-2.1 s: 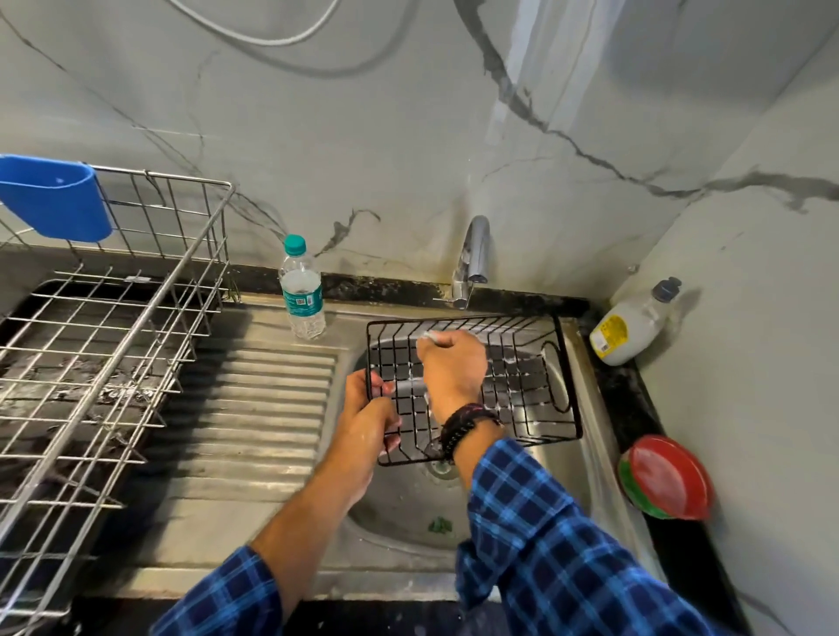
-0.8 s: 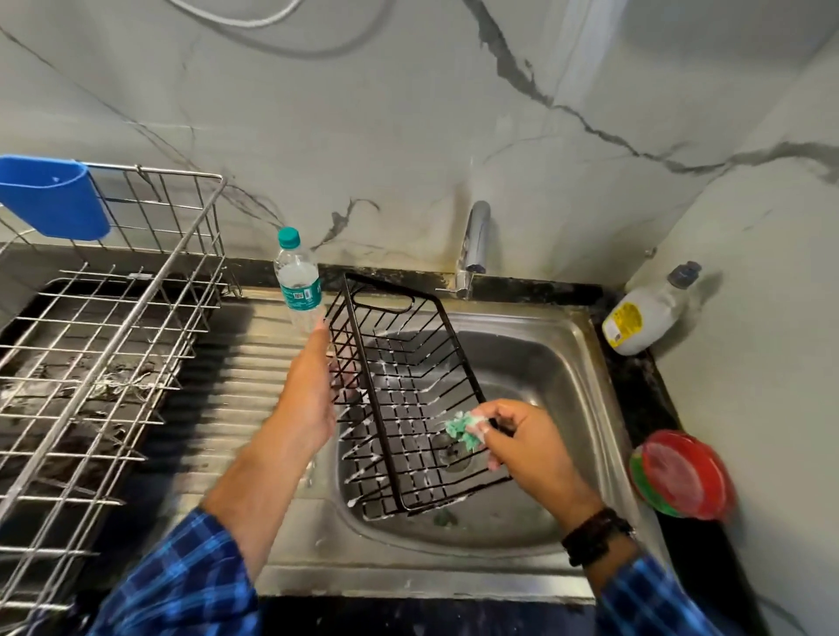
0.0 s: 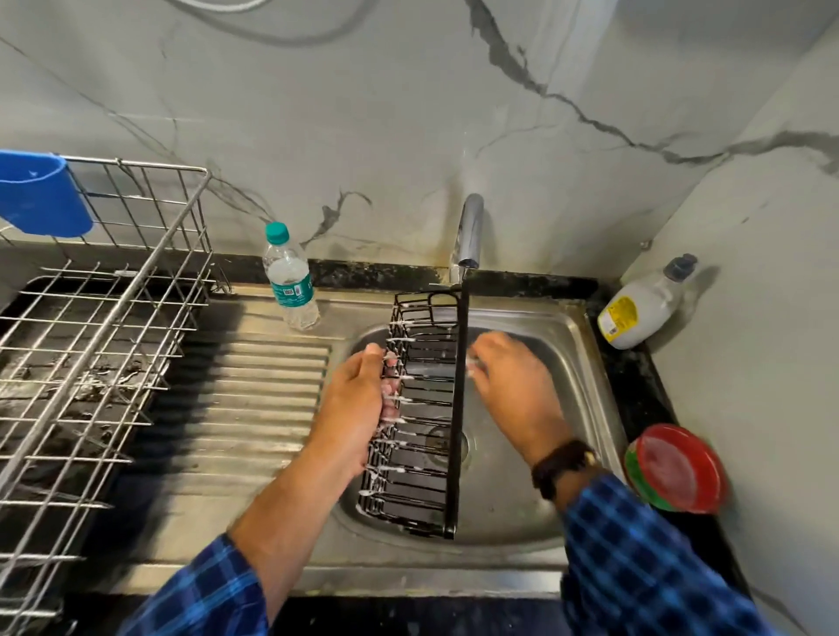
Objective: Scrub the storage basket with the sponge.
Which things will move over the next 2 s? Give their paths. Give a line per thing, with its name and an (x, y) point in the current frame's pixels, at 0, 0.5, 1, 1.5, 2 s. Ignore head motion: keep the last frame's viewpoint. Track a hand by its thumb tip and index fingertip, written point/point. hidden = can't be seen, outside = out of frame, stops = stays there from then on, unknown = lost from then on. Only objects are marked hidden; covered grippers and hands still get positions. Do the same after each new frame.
black wire storage basket: (419, 413) (432, 393) (437, 382) (444, 396) (439, 372)
small green sponge: (471, 366) (440, 450) (432, 427) hidden hidden
left hand: (371, 344)/(393, 352) (383, 337)/(406, 349) (391, 324)/(410, 338) (391, 338)/(408, 356) (374, 328)/(388, 347)
right hand: (470, 362)/(466, 357) (444, 448)/(437, 448) (451, 428)/(442, 429) (471, 391)/(457, 378) (472, 454)/(460, 464)

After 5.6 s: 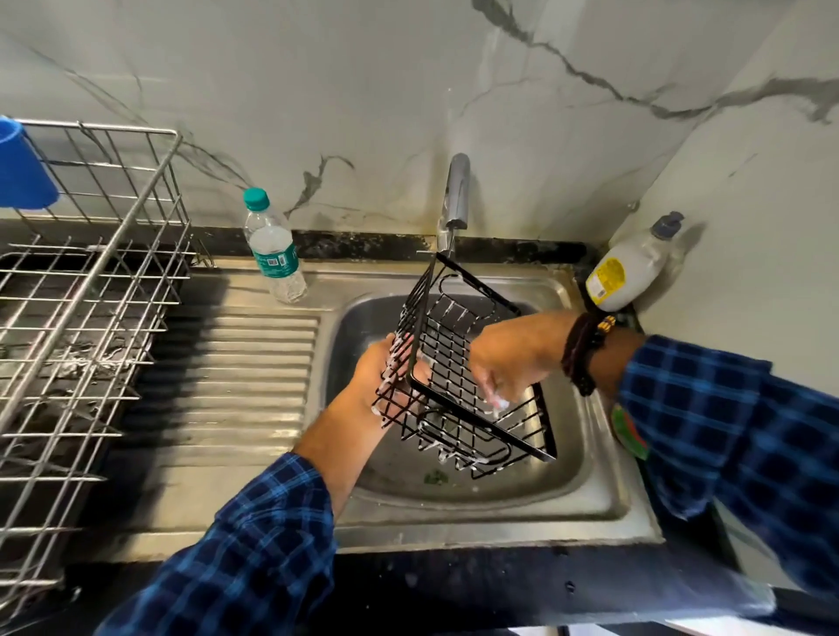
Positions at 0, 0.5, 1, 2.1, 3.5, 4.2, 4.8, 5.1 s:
black wire storage basket: hidden (455, 361) (456, 349) (463, 376) (461, 368) (436, 365) (442, 363) (452, 367)
small green sponge: (498, 403) (491, 416) (483, 431) (460, 391) hidden (459, 317) (483, 319) (487, 323)
right hand: (509, 392)/(501, 410) (499, 394)/(493, 408) (483, 402)/(491, 421) (473, 392)/(463, 383) (540, 363)/(530, 350) (466, 324)/(460, 305) (485, 322)/(477, 315) (491, 327)/(487, 310)

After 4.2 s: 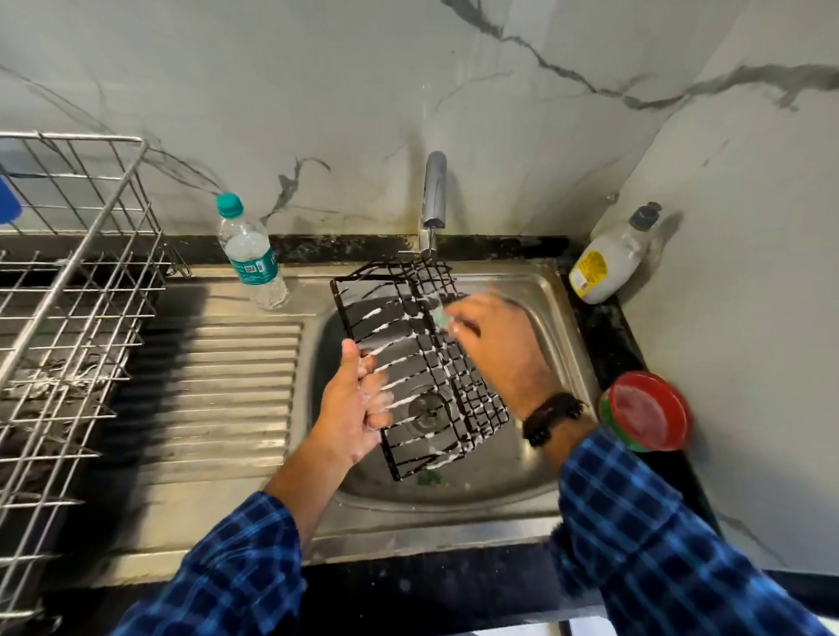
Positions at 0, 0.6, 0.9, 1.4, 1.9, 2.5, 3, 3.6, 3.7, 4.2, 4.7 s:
black wire storage basket: (419, 367) (426, 365) (435, 368) (429, 390) (439, 397) (420, 369) (397, 354) (387, 349) (399, 354) (414, 363) (398, 358)
small green sponge: (440, 317) (465, 319) (469, 322) (463, 352) (379, 324) (411, 327) (443, 364) (463, 371) (475, 349) (459, 280) (483, 409)
left hand: (347, 340)/(368, 369) (346, 336)/(365, 362) (357, 319)/(369, 315) (361, 335)/(386, 361) (377, 330)/(400, 353) (355, 312)/(378, 331) (329, 303)/(359, 319) (312, 303)/(340, 303) (319, 306)/(342, 309) (324, 313)/(355, 326) (305, 324)/(332, 332)
right hand: (448, 324)/(441, 306) (467, 321)/(459, 314) (472, 326)/(469, 309) (464, 355)/(459, 344) (390, 318)/(384, 312) (418, 343)/(406, 332) (448, 375)/(440, 366) (473, 373)/(467, 372) (477, 351)/(471, 345) (464, 285)/(461, 268) (493, 421)/(481, 409)

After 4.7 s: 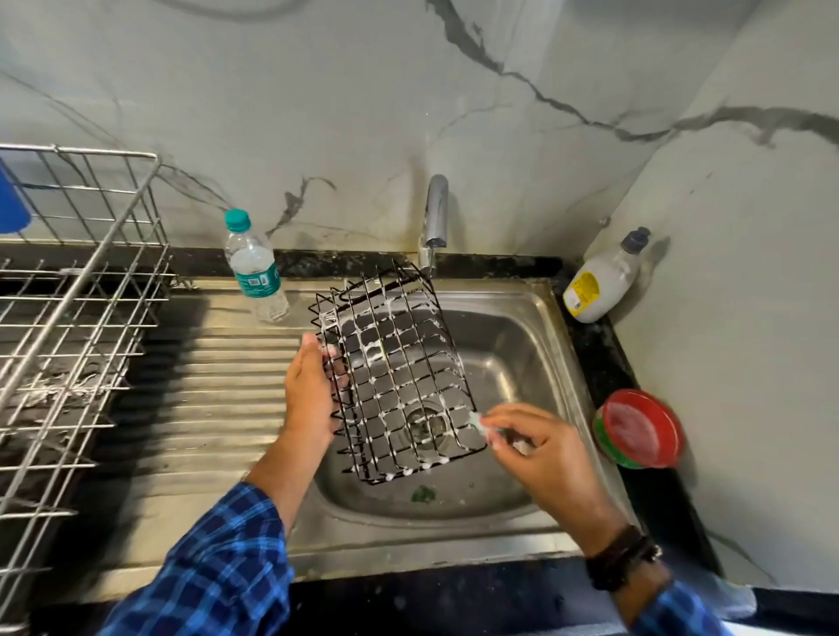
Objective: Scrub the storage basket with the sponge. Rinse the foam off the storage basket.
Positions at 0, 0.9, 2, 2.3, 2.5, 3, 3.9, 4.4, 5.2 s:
black wire storage basket: (397, 372) (416, 341) (435, 292) (426, 290) (451, 304) (434, 299) (439, 289) (428, 295) (444, 312)
small green sponge: (481, 424) (639, 443) stops
left hand: (308, 337)/(333, 345) (344, 332)/(367, 336) (353, 295)/(386, 301) (354, 293)/(380, 298) (363, 303)/(392, 305) (387, 250)/(398, 270) (362, 232)/(372, 268) (348, 244)/(363, 267) (392, 300)/(396, 320)
right hand: (491, 436)/(479, 423) (469, 320)/(458, 335) (386, 280)/(391, 242) (439, 267)/(449, 271) (395, 258)/(406, 266) (389, 271)/(392, 264) (463, 285)/(472, 257) (486, 248)/(506, 263) (527, 324)/(529, 284)

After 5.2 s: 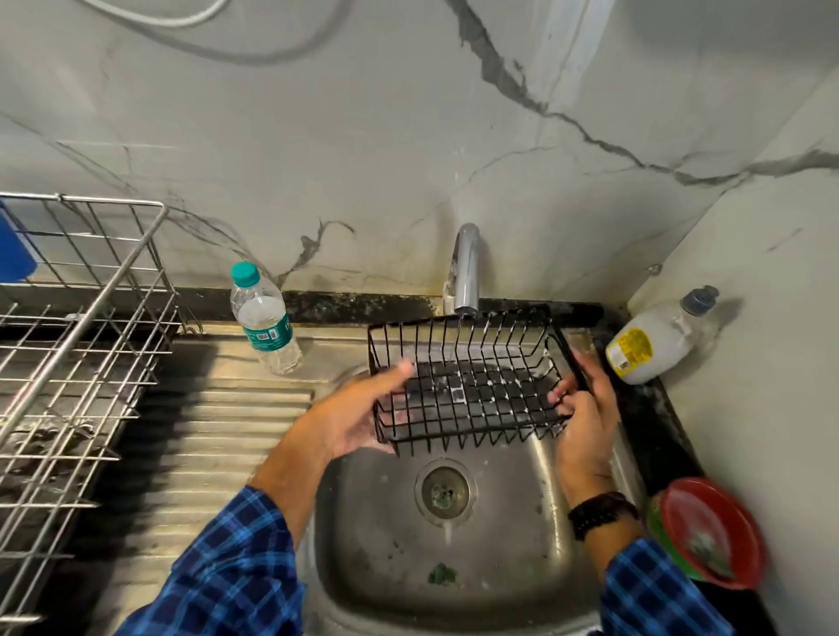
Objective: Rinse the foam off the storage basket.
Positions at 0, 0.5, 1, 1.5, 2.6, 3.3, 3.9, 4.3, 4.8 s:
black wire storage basket: (472, 380) (500, 380) (490, 381) (498, 401) (446, 386) (406, 382) (462, 375) (508, 373) (523, 384)
left hand: (413, 368)/(416, 386) (413, 383)/(422, 368) (412, 394)/(419, 368) (427, 384)/(428, 373) (358, 387)/(369, 360) (325, 401)/(334, 363) (389, 398)/(393, 359) (418, 394)/(429, 362) (432, 395)/(450, 357)
right hand: (571, 400)/(572, 352) (440, 349)/(430, 362) (432, 371)/(427, 346) (438, 388)/(429, 349) (444, 397)/(441, 384) (430, 382)/(420, 375) (389, 389)/(412, 370) (461, 355)/(452, 368) (459, 362)/(448, 337)

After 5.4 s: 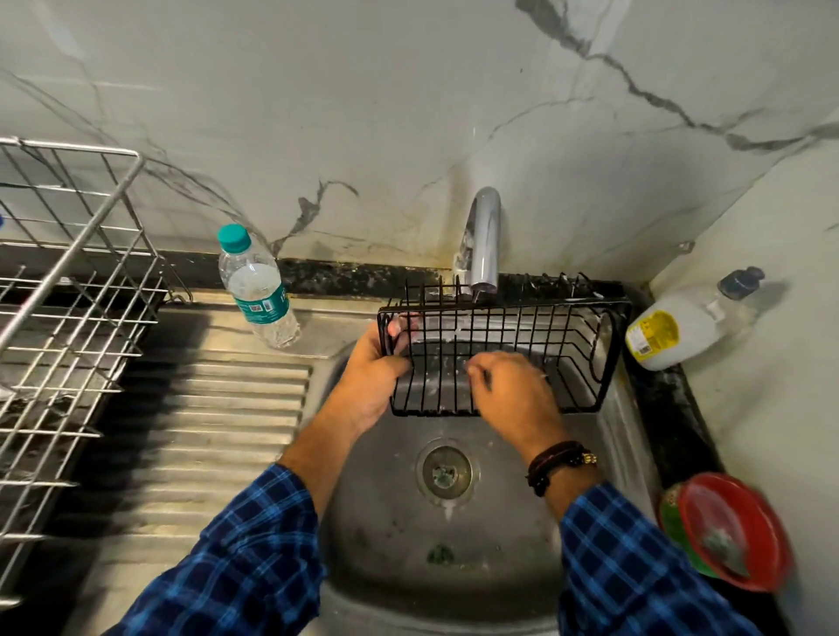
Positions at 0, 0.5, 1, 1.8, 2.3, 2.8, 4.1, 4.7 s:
black wire storage basket: (501, 350) (475, 350) (457, 352) (418, 368) (401, 357) (423, 372) (421, 390) (445, 421)
left hand: (405, 375)/(416, 337) (387, 367)/(398, 323) (364, 373)/(375, 329) (339, 398)/(338, 337) (316, 394)/(316, 332) (366, 394)/(368, 365) (395, 272)/(399, 325) (420, 313)/(435, 341)
right hand: (473, 366)/(470, 368) (421, 391)/(430, 367) (466, 362)/(465, 353) (408, 341)/(413, 298) (489, 297)/(479, 306) (482, 299)/(485, 343) (466, 341)/(496, 296) (513, 313)/(485, 324)

